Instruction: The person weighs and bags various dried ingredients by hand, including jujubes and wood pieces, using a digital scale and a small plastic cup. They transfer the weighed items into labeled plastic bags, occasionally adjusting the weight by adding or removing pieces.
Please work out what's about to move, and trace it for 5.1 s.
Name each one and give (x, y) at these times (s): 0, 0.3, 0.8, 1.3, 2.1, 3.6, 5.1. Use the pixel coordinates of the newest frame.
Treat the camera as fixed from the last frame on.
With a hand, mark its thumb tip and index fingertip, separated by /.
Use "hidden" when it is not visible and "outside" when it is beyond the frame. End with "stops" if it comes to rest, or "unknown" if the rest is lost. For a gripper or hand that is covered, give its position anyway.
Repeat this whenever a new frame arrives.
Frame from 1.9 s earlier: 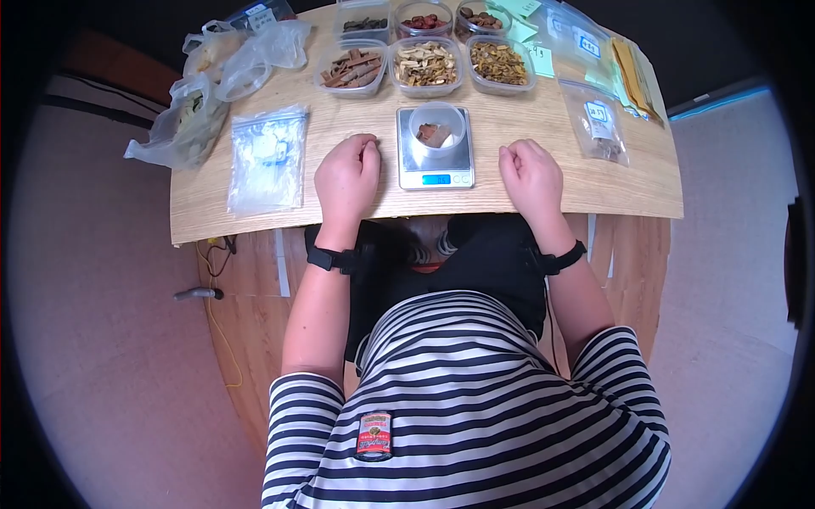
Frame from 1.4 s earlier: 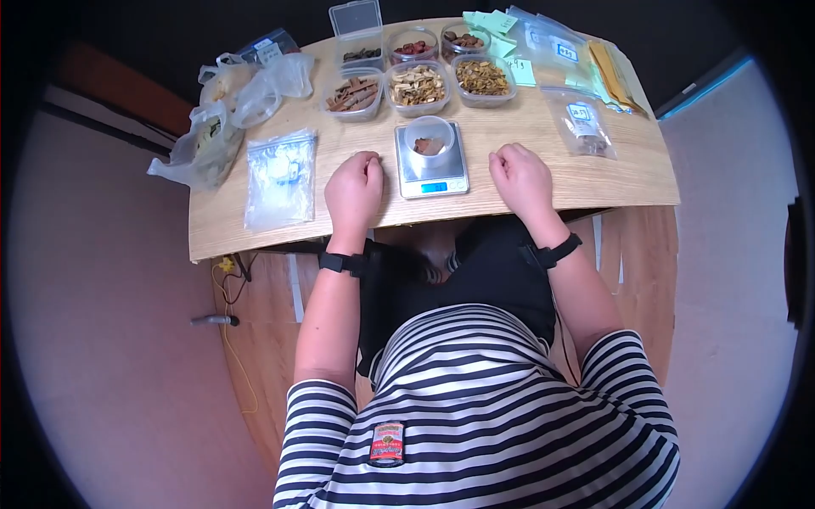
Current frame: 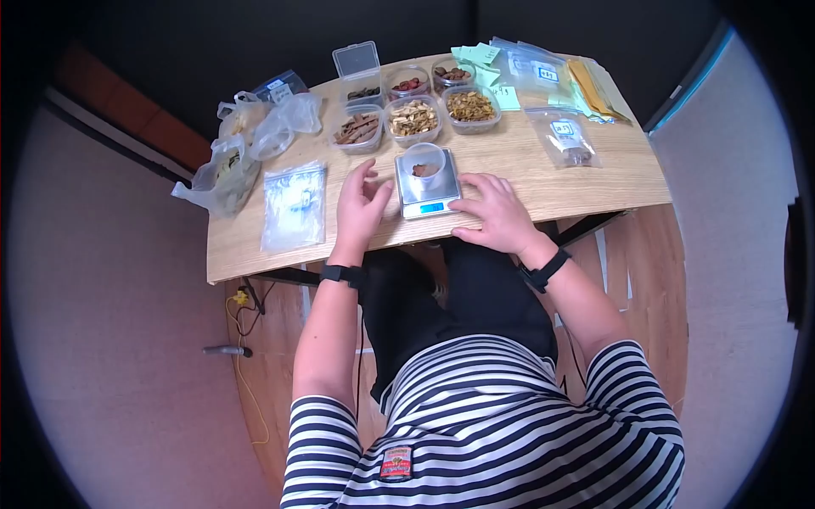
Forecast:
left hand: (391, 185)/(376, 166) (435, 186)/(416, 136) (429, 171)/(408, 125) (433, 178)/(416, 130) (378, 182)/(378, 183) (413, 211)/(390, 173) (404, 205)/(389, 177)
right hand: (459, 229)/(456, 205) (459, 231)/(455, 205) (458, 227)/(456, 198) (457, 226)/(456, 193) (457, 224)/(460, 186) unknown

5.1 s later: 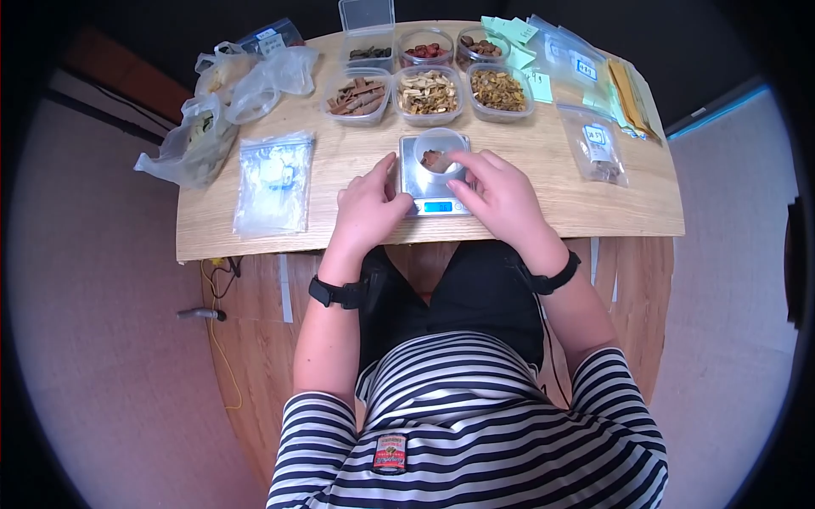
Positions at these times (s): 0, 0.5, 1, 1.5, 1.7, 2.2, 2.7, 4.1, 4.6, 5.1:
small clear plastic cup: (441, 153) (510, 153) (507, 154) (507, 154) (507, 154) (506, 152) (452, 150) (442, 155) stops
left hand: (406, 200)/(390, 160) (406, 200)/(391, 162) (410, 205)/(391, 157) (412, 210)/(393, 159) (411, 208)/(391, 160) (406, 200)/(390, 160) (405, 198)/(389, 160) (403, 197)/(389, 160) (401, 201)/(391, 162) (388, 196)/(389, 182)
right hand: (456, 187)/(455, 160) (511, 175)/(516, 167) (523, 184)/(526, 181) (518, 185)/(522, 185) (517, 185)/(525, 176) (505, 181)/(513, 161) (463, 179)/(464, 168) (494, 178)/(497, 183) stops

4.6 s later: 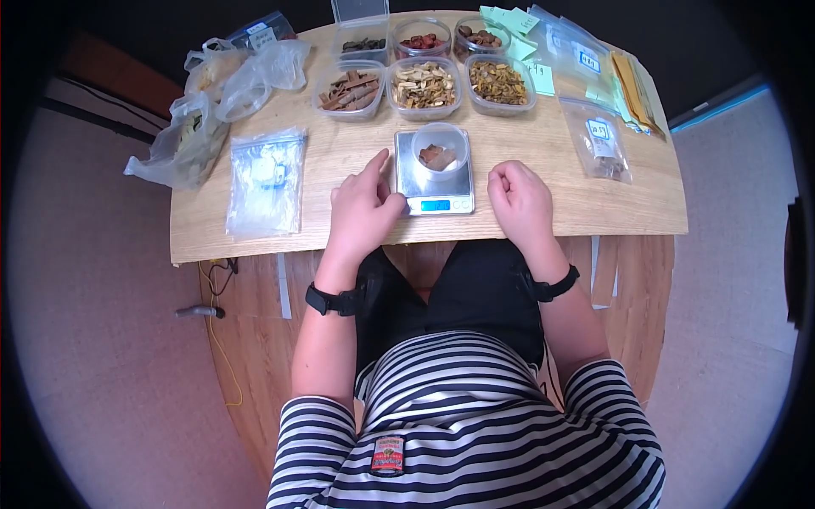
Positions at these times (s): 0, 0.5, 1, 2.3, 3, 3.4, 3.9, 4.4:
left hand: (397, 199)/(386, 159) (383, 195)/(384, 180) (380, 192)/(383, 180) (383, 190)/(384, 178) (382, 187)/(385, 178) (381, 185)/(385, 178) (361, 174)/(367, 165) (287, 194)/(260, 183)
right hand: (493, 176)/(498, 180) (492, 177)/(497, 182) (488, 183)/(491, 177) (457, 178)/(457, 164) (500, 182)/(505, 189) stops

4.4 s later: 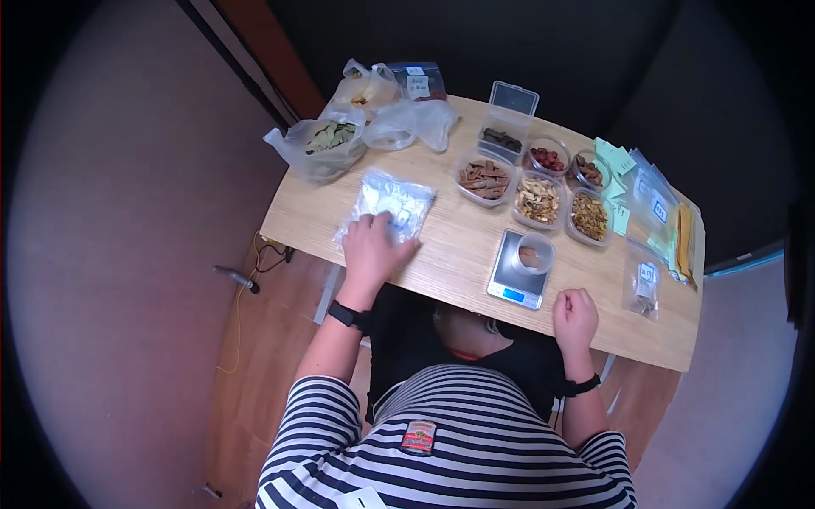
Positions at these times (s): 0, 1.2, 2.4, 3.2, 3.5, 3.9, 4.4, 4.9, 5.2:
clear zip bag labeled 22g: (387, 213) (423, 229) stops
left hand: (408, 238)/(388, 218) (378, 221)/(374, 213) (483, 262)/(480, 266) stops
right hand: (562, 295)/(563, 299) (582, 281)/(584, 282) (540, 155)/(543, 153) (534, 160)/(533, 156) (535, 169)/(536, 163) (534, 165)/(535, 160) (532, 171)/(536, 162) (541, 162)/(536, 157) (546, 161)/(541, 151)

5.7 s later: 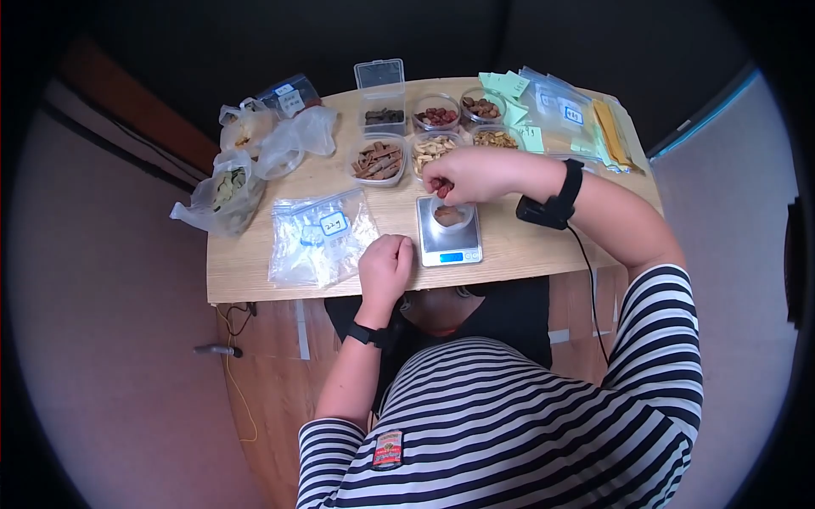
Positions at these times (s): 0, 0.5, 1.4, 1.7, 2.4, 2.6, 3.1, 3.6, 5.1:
first handful of red jujubes: (442, 187) (442, 209) (447, 205) (447, 206) (450, 217) stops
right hand: (447, 201)/(438, 191) (449, 214)/(444, 205) (450, 217)/(455, 202) (451, 216)/(456, 203) (452, 215)/(463, 200) (467, 196)/(477, 192) (498, 230)/(510, 239) (499, 231)/(511, 240) (429, 115)/(432, 114)

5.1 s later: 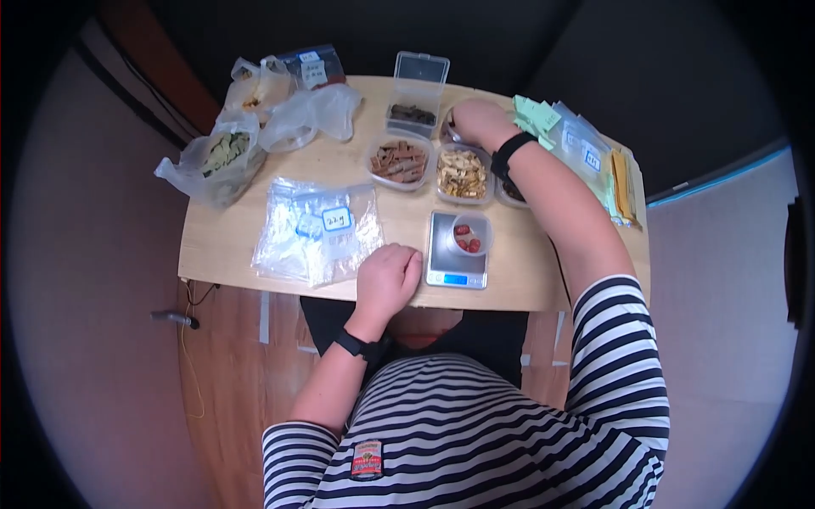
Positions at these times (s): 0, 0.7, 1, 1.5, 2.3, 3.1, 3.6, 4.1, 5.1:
clear zip bag labeled 22g: (340, 233) (340, 233) (340, 233) (340, 233) (340, 233) (336, 230) (346, 240) (370, 246) (361, 285)
second handful of red jujubes: hidden (459, 124) (465, 120) (481, 217) (467, 234) stops
left hand: (418, 254)/(414, 259) (419, 254)/(414, 259) (419, 255)/(413, 259) (419, 255)/(415, 260) (422, 257)/(416, 261) (396, 248)/(390, 238) (396, 260)/(398, 246) (390, 272)/(386, 259) (394, 312)/(386, 317)
right hand: (461, 126)/(463, 125) (461, 124)/(459, 122) (470, 121)/(467, 116) (485, 227)/(480, 216) (510, 258)/(512, 263) (509, 261)/(513, 269) (510, 263)/(513, 271) (509, 263)/(513, 272) (409, 322)/(416, 315)

